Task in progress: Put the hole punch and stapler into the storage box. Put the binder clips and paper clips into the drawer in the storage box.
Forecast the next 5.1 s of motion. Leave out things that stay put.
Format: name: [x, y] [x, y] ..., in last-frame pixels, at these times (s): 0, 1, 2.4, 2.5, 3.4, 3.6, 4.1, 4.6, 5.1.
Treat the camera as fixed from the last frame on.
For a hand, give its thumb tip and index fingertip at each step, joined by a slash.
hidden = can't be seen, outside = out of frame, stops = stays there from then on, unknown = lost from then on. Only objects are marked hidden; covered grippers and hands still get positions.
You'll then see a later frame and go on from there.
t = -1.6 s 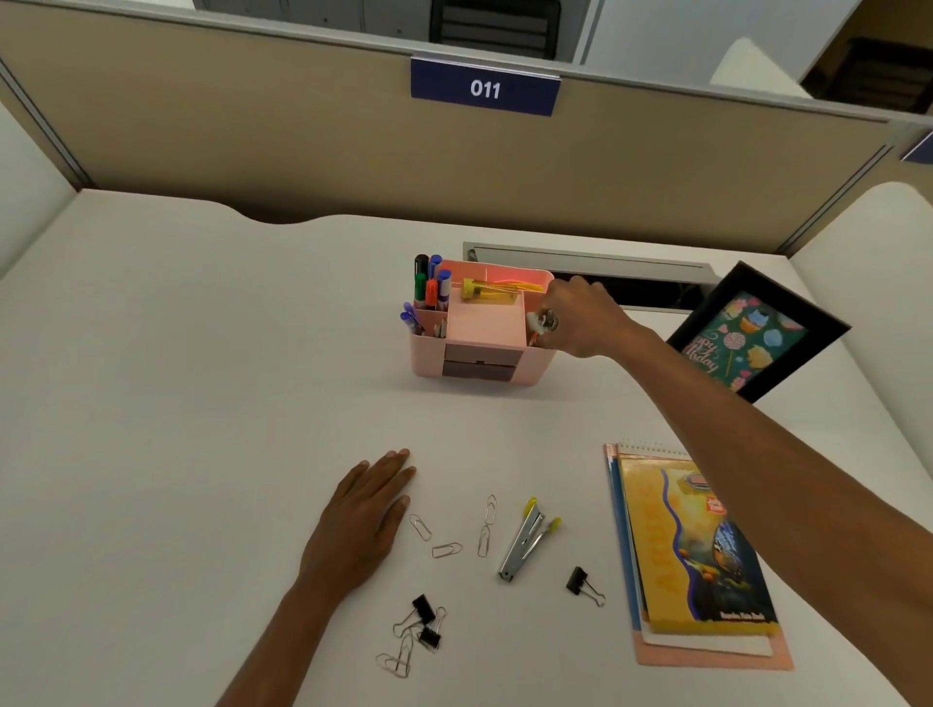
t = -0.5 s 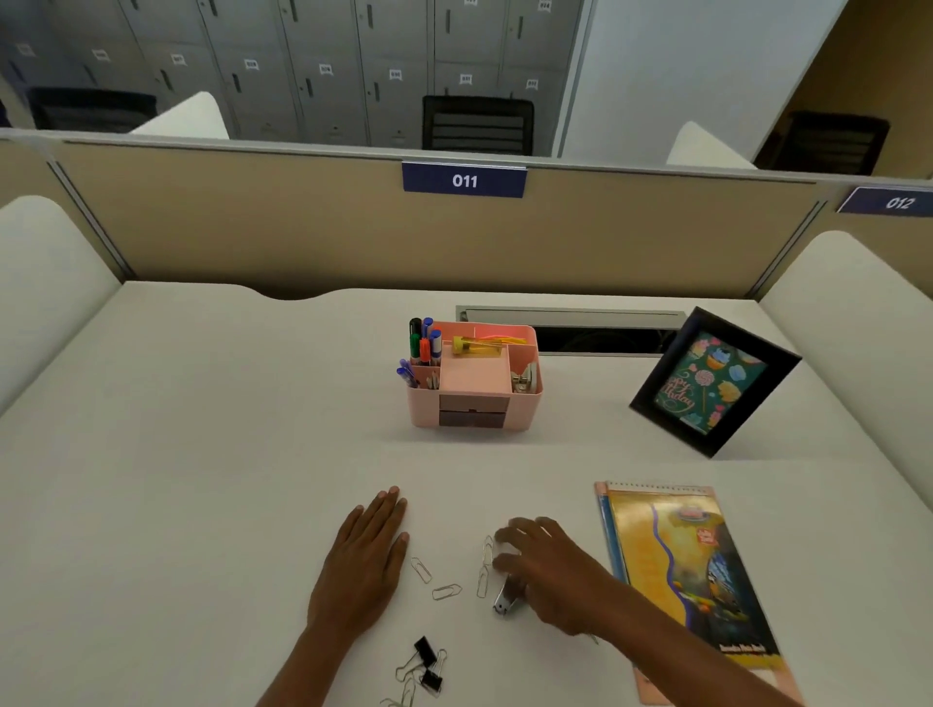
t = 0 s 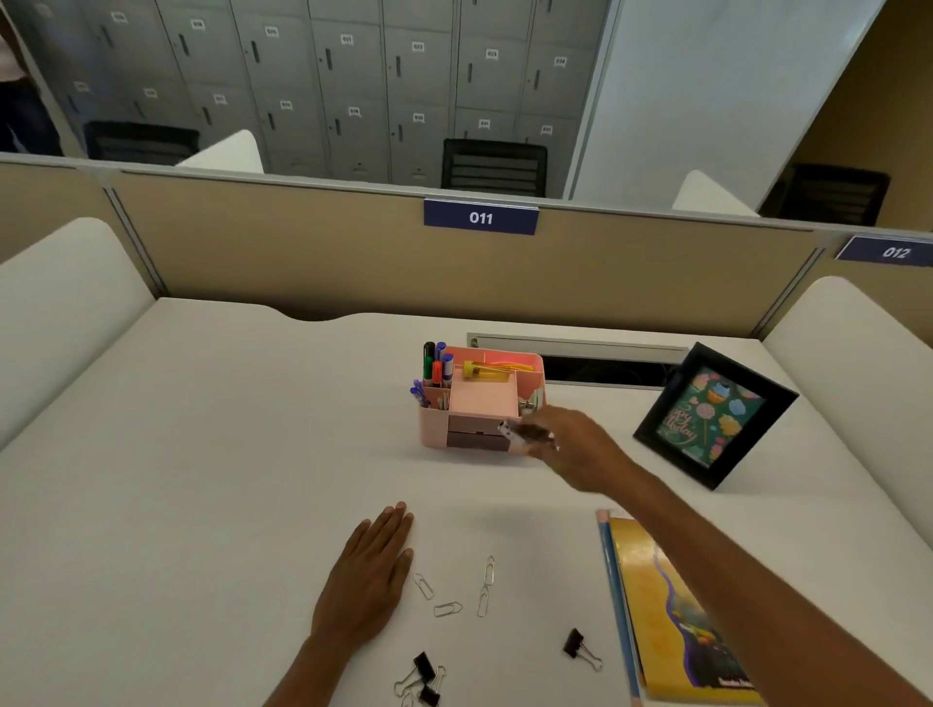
silver and yellow stapler: [528, 433] [485, 334] [477, 356] stops
translucent grey drawer: [477, 442] [477, 442] [477, 442] [477, 442] [477, 442] [477, 442] [477, 442] [477, 442] [498, 441]
left hand: [404, 550]/[406, 513] [406, 549]/[407, 513] [408, 550]/[405, 512] [408, 551]/[407, 513] [406, 552]/[405, 514] [406, 554]/[405, 515] [408, 550]/[406, 518] [497, 449]/[508, 407] [486, 416]/[500, 397]
right hand: [522, 447]/[518, 431] [486, 336]/[489, 325] [475, 342]/[474, 357] [478, 340]/[478, 355] [565, 612]/[562, 591] [540, 586]/[539, 561] [480, 457]/[476, 461] [468, 455]/[465, 451] [470, 437]/[466, 440]

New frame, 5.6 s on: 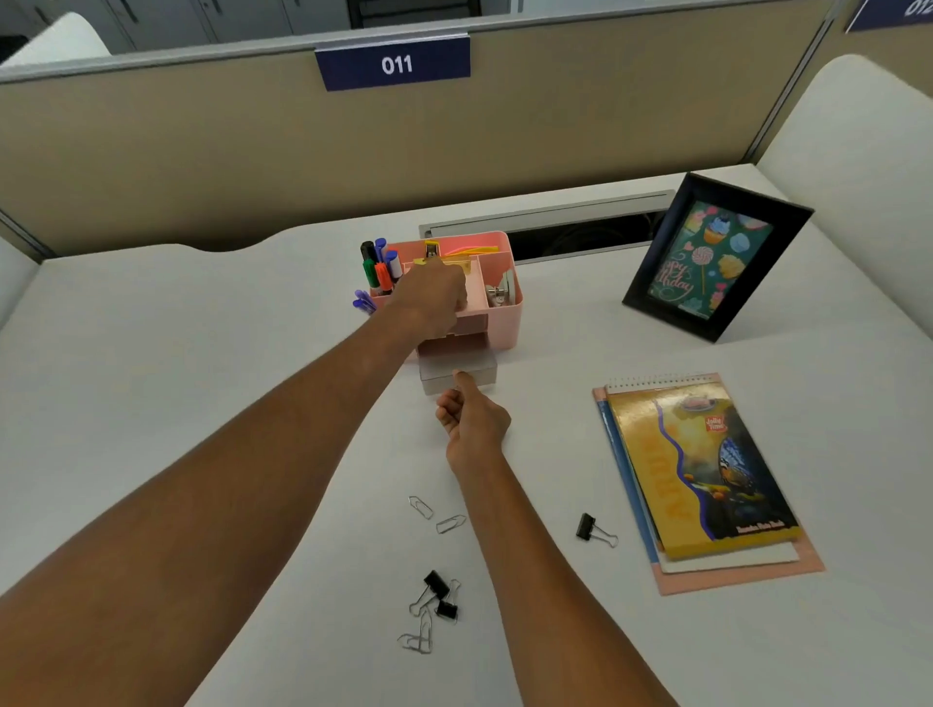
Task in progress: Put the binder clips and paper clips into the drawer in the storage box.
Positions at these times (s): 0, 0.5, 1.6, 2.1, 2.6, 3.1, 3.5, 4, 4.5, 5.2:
translucent grey drawer: [458, 366] [455, 388] [470, 395] [464, 401] stops
black binder clip: [589, 528] [589, 528] hidden hidden hidden [549, 419] [501, 375] [480, 376] [457, 378] [457, 378]
black binder clip: [434, 586] [434, 586] [434, 586] [434, 586] [434, 586] [434, 586] [434, 586] [434, 586] [434, 586] [430, 566]
left hand: [454, 311]/[465, 291] [455, 311]/[464, 289] [456, 312]/[462, 287] [455, 314]/[460, 289] [455, 316]/[456, 291] [441, 341]/[449, 310] [427, 399]/[419, 414] [425, 399]/[418, 431] [431, 393]/[427, 400] [395, 545]/[394, 542]
right hand: [450, 373]/[448, 390] [455, 401]/[455, 415] [470, 428]/[499, 385] [472, 434]/[486, 406] [593, 547]/[587, 551] [539, 413]/[540, 411] [487, 376]/[486, 372] [456, 396]/[463, 392] [449, 567]/[450, 555] [440, 557]/[441, 560]

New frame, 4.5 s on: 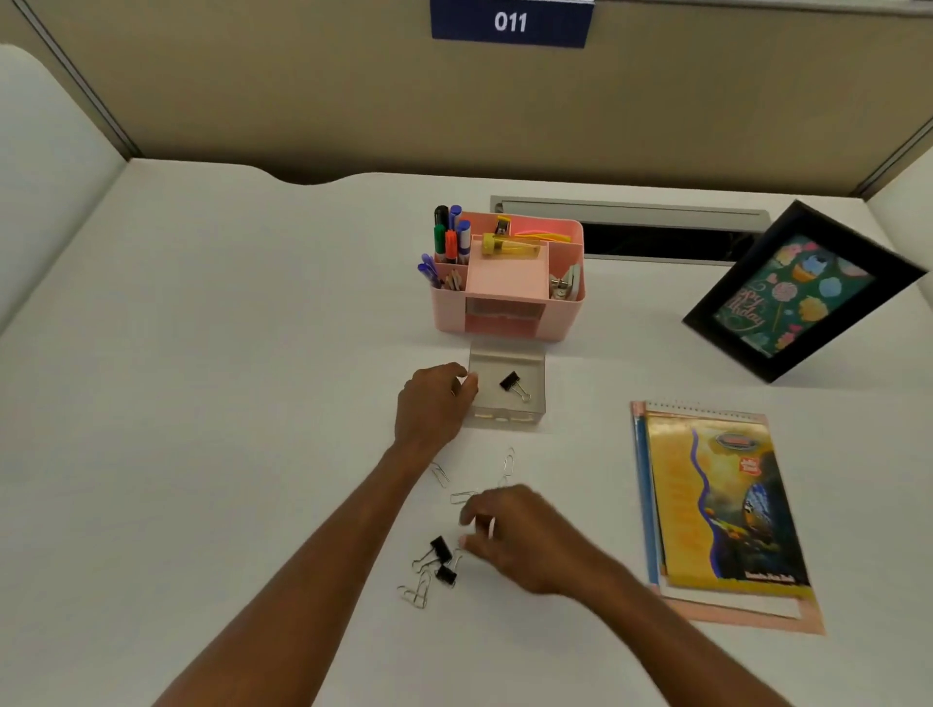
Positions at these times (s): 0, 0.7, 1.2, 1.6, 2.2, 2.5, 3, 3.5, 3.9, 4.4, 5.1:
translucent grey drawer: [506, 385] [506, 385] [506, 385] [506, 385] [506, 385] [506, 385] [506, 385] [506, 382] [505, 365] [494, 355] [493, 353]
black binder clip: [439, 551] [442, 534] [450, 526] [518, 372] [512, 368] stops
small black binder clip: [446, 576] [446, 576] [452, 552] [456, 532] [464, 501] [492, 372] [496, 390] [483, 352] stops
left hand: [472, 370]/[465, 376] [412, 506]/[411, 503] [449, 597]/[453, 579] [435, 572]/[453, 566] [466, 510]/[467, 497] [497, 374]/[498, 361] [510, 389]/[508, 378] [412, 302]/[398, 276] [421, 311]/[415, 269] stops
right hand: [459, 539]/[461, 528] [450, 526]/[450, 529] [447, 526]/[457, 518] [526, 370]/[519, 365] [524, 357]/[519, 356] [564, 381]/[557, 378] [543, 411]/[553, 375] [537, 423]/[536, 415] [533, 411]/[533, 393] [520, 399]/[522, 386] [517, 394]/[522, 382]

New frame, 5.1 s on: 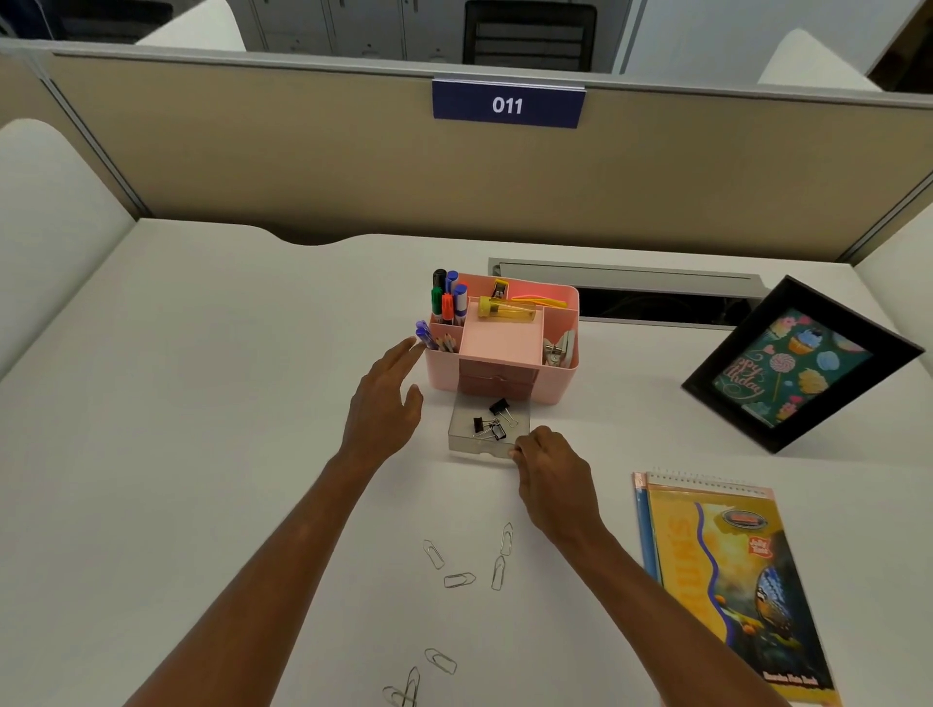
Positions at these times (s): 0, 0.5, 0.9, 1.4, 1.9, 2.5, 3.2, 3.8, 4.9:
translucent grey drawer: [490, 423] [490, 421] [491, 424] [494, 427] [496, 419] [495, 387] stops
translucent grey drawer: [499, 372] [499, 372] [499, 372] [499, 372] [499, 372] [499, 372] [498, 368] [498, 375] [533, 599]
left hand: [418, 384]/[416, 339] [408, 354]/[418, 342] [430, 329]/[431, 320] [428, 332]/[431, 326] [430, 330]/[430, 324] [430, 328]/[430, 325] [428, 328]/[428, 324] [424, 331]/[430, 325] [420, 326]/[425, 338]
right hand: [514, 465]/[520, 452] [517, 461]/[520, 446] [516, 472]/[522, 449] [522, 473]/[525, 454] [523, 467]/[526, 447] [516, 409]/[537, 400] [493, 374]/[488, 378] [496, 366]/[487, 382] [557, 630]/[536, 632]

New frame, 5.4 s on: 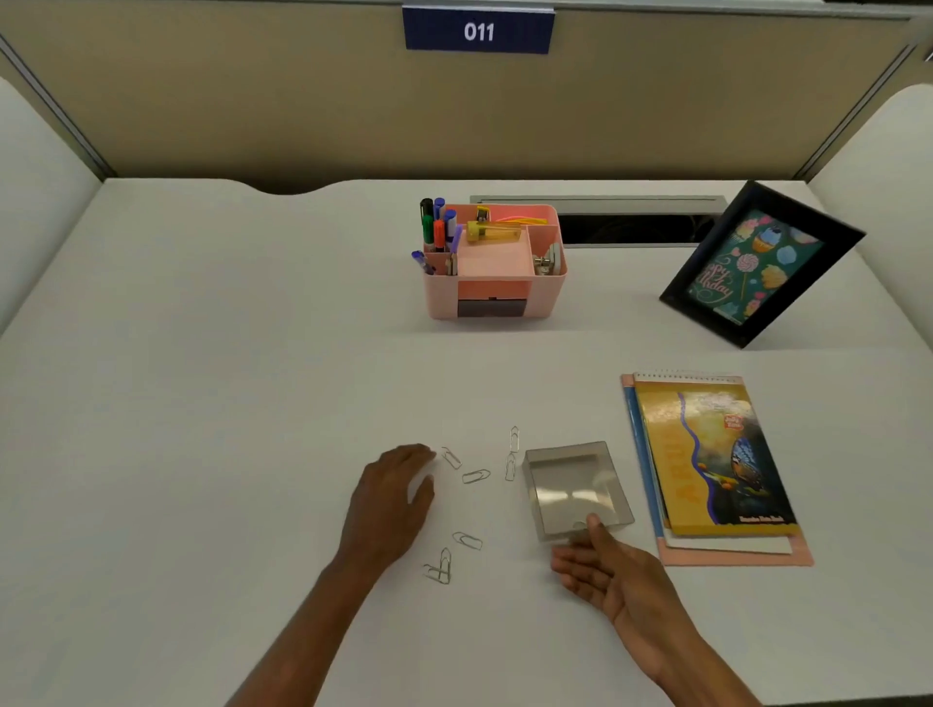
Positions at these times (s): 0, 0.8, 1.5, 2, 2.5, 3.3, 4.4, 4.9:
translucent grey drawer: [576, 490] [598, 505] stops
silver paper clip: [468, 541] [468, 541] [475, 552] [525, 502] [573, 454] hidden hidden hidden
left hand: [425, 481]/[429, 453] [434, 477]/[435, 455] [448, 445]/[445, 447] [547, 446]/[551, 438] [505, 450]/[508, 441] [493, 478]/[480, 460] [463, 471]/[466, 469] [470, 499]/[470, 489]
right hand: [587, 521]/[565, 544] [500, 614]/[484, 577] [491, 548]/[498, 559] [487, 549]/[492, 552] [576, 454]/[571, 454] [522, 418]/[516, 408] [520, 437]/[527, 427] [512, 431]/[515, 417]

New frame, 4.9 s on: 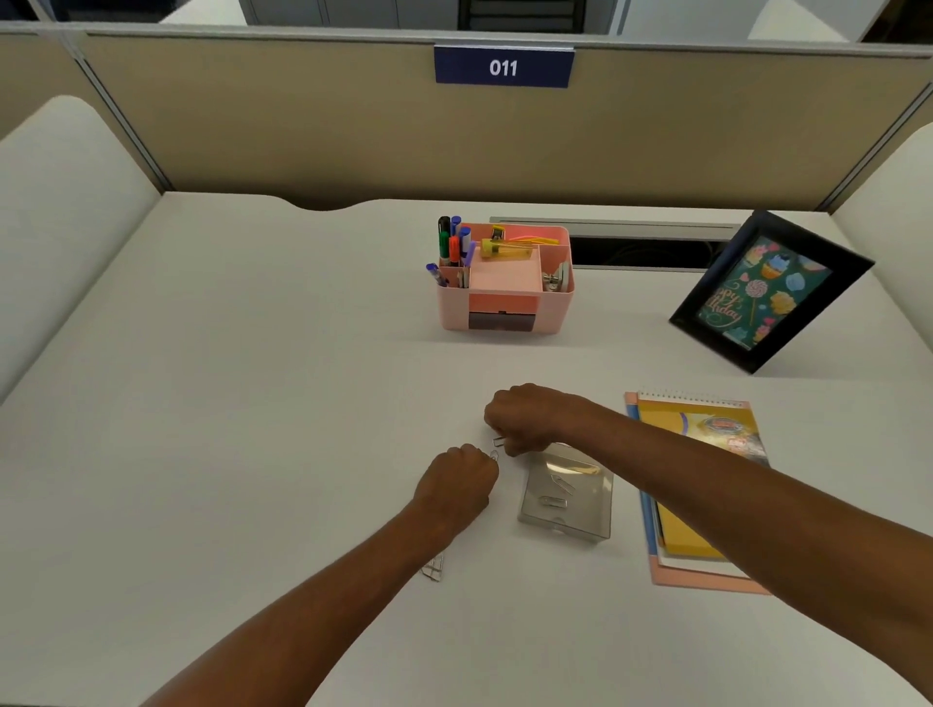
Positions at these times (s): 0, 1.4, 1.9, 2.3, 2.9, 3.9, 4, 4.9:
silver paper clip: hidden [484, 498] [487, 506] [485, 506] [521, 460] hidden hidden hidden
silver paper clip: [500, 440] [497, 436] [496, 435] [495, 435] [545, 405] [540, 448] hidden hidden
silver paper clip: [493, 456] [493, 456] [493, 456] [493, 456] [493, 456] [493, 456] [493, 456] [506, 413]
left hand: [466, 504]/[466, 494] [473, 489]/[474, 486] [479, 499]/[472, 486] [474, 504]/[470, 501] [532, 461]/[535, 456] [481, 500]/[468, 471] [468, 509]/[459, 474] [424, 562]/[424, 567]
right hand: [512, 441]/[514, 427] [505, 436]/[507, 422] [506, 441]/[516, 424] [508, 441]/[517, 424] [548, 408]/[542, 396] [548, 445]/[539, 452] [513, 438]/[504, 435] [514, 416]/[511, 417]

